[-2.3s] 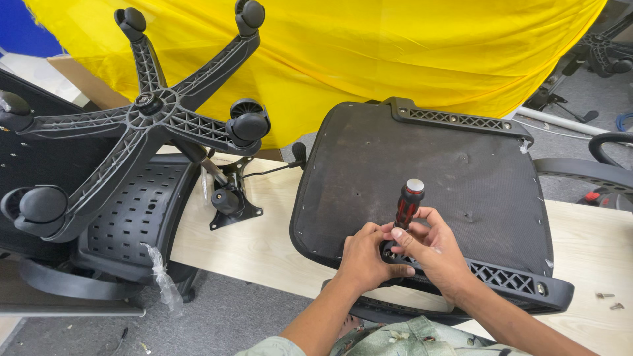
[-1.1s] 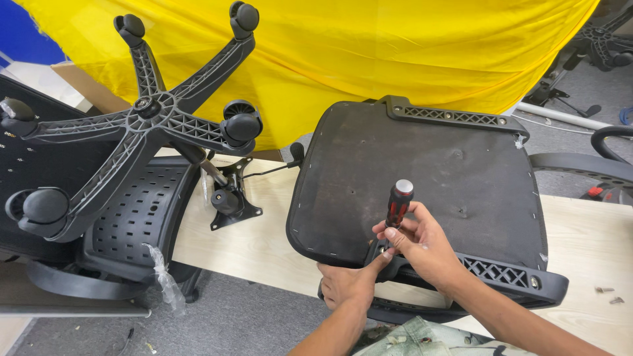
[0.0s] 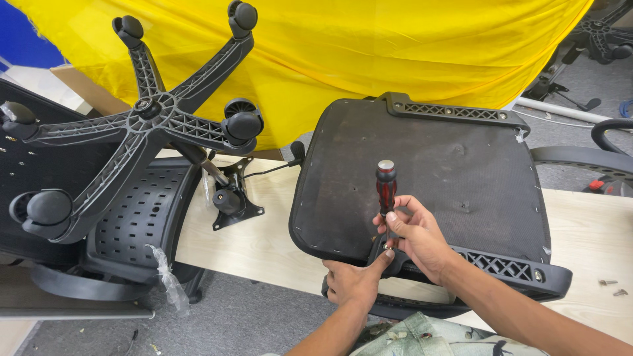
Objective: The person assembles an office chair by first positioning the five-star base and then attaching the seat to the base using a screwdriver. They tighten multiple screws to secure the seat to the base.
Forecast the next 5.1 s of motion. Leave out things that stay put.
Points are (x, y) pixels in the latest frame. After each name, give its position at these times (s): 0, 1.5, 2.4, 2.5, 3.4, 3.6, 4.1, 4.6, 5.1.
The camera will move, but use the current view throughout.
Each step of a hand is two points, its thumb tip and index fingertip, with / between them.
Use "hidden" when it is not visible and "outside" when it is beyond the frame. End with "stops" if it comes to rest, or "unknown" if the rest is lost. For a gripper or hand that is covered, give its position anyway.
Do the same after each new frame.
red and black screwdriver: (387, 194) (401, 187) (389, 190) (391, 188) (401, 197) (405, 197) (407, 195) (402, 191) (404, 188)
black lattice armrest: (473, 267) (479, 262) (447, 270) stops
left hand: (394, 254)/(333, 261) (395, 252)/(329, 254) (387, 250)/(380, 234) (392, 254)/(380, 238) (393, 250)/(384, 243) stops
right hand: (388, 215)/(388, 208) (403, 197)/(388, 204) (392, 211)/(391, 205) (391, 214)/(390, 204) (394, 223)/(390, 193) (392, 224)/(394, 198) (400, 219)/(396, 186) (394, 217)/(396, 183) (404, 212)/(406, 173)

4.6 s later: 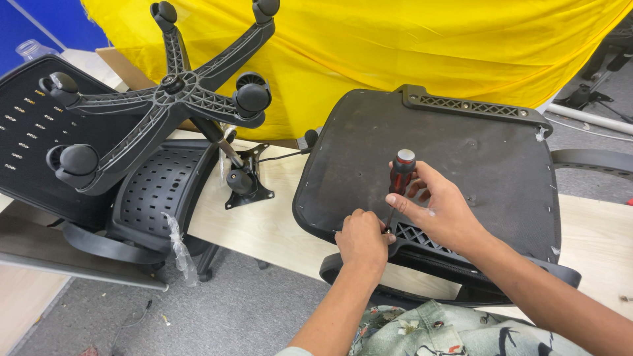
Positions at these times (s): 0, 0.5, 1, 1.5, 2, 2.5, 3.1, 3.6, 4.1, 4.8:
right hand: (389, 202)/(396, 170) (400, 198)/(405, 161) (389, 195)/(395, 168) (396, 193)/(398, 159) (385, 201)/(388, 173) (394, 192)/(390, 169) (391, 192)/(394, 162) (393, 193)/(388, 162) (387, 194)/(386, 165) (389, 196)/(385, 146)

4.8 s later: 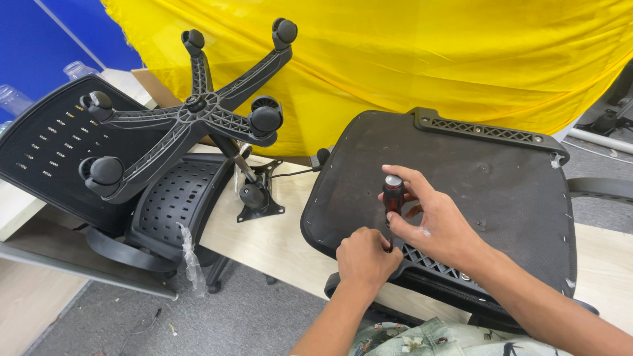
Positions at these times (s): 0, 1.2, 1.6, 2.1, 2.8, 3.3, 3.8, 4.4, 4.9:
red and black screwdriver: (393, 200) (397, 195) (398, 190) (399, 194) (385, 204) (385, 197) (384, 196) (390, 190) (423, 194)
black lattice armrest: (454, 279) (451, 282) (451, 281) (449, 285) (450, 291) (448, 291) (451, 294) (484, 280) (485, 281)
left hand: (392, 249)/(386, 250) (397, 254)/(386, 251) (400, 260)/(388, 249) stops
right hand: (389, 217)/(386, 168) (386, 218)/(391, 190) (392, 216)/(393, 200) (395, 217)/(394, 211) (392, 217)/(386, 215) (390, 220)/(388, 210) (394, 210)/(379, 216) (400, 211)/(391, 207) (405, 206)/(396, 212)

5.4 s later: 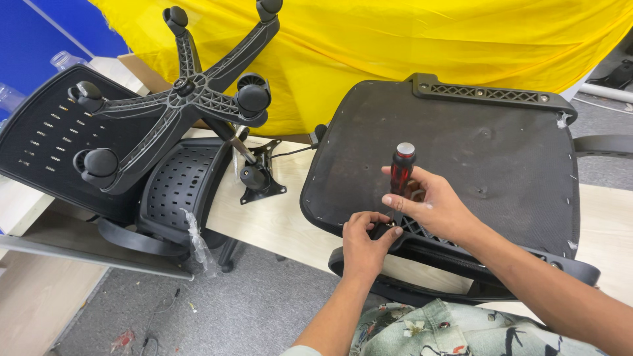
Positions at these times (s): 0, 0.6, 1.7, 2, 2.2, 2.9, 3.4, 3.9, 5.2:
black lattice armrest: (457, 251) (459, 252) (457, 255) (458, 254) (458, 254) (453, 255) (452, 257) (452, 255) (450, 262)
right hand: (386, 201)/(384, 175) (385, 204)/(382, 178) (388, 205)/(388, 182) (386, 203)/(389, 180) (393, 199)/(392, 176) (387, 204)/(393, 176) (383, 205)/(391, 183) (398, 197)/(393, 169) (389, 199)/(390, 188)

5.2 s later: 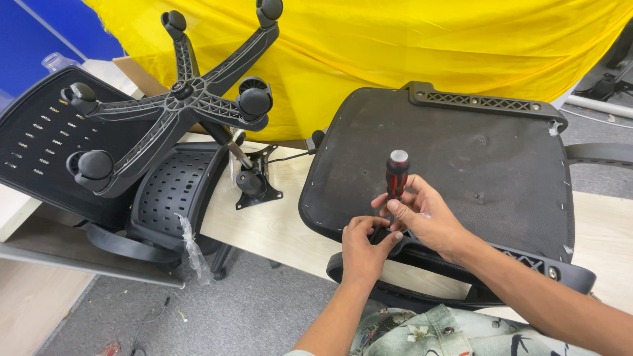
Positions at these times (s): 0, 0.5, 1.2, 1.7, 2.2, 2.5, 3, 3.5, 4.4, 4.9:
red and black screwdriver: (397, 181) (382, 181) (378, 176) (392, 166) (394, 165) (392, 168) (384, 169) (389, 163) (397, 169) (387, 173)
black lattice armrest: (449, 265) (482, 253) (474, 251) (474, 251) (477, 250) (482, 250) (449, 252) (448, 252) (450, 245) (448, 246)
left hand: (401, 238)/(388, 227) (400, 238)/(387, 226) (399, 238)/(387, 227) (400, 238)/(387, 227) (399, 237)/(387, 225) (400, 235)/(388, 224) (399, 235)/(387, 223) (398, 233)/(386, 223) (396, 230)/(385, 220) (393, 226)/(383, 223)
right hand: (390, 202)/(391, 191) (388, 196)/(380, 192) (388, 188)/(379, 190) (396, 187)/(392, 184) (394, 185)/(391, 186) (382, 195)/(386, 184) (386, 198)/(391, 164) (379, 192)/(390, 168) (387, 198)/(391, 171) (387, 201)/(385, 171)

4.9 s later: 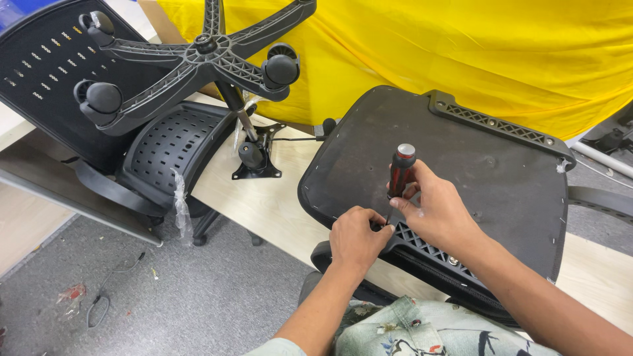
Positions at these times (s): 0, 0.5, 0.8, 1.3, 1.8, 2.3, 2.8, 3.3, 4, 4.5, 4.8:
red and black screwdriver: (400, 176) (402, 170) (399, 167) (403, 171) (396, 171) (404, 172) (402, 163) (393, 170) (401, 166) (401, 165) (400, 171)
right hand: (394, 203)/(397, 173) (387, 197)/(400, 172) (392, 196)/(397, 170) (388, 198)/(398, 177) (390, 198)/(401, 175) (389, 197)/(408, 177) (394, 191)/(400, 164) (378, 192)/(389, 177) (390, 193)/(396, 172) (392, 193)/(400, 173) (384, 197)/(401, 177)

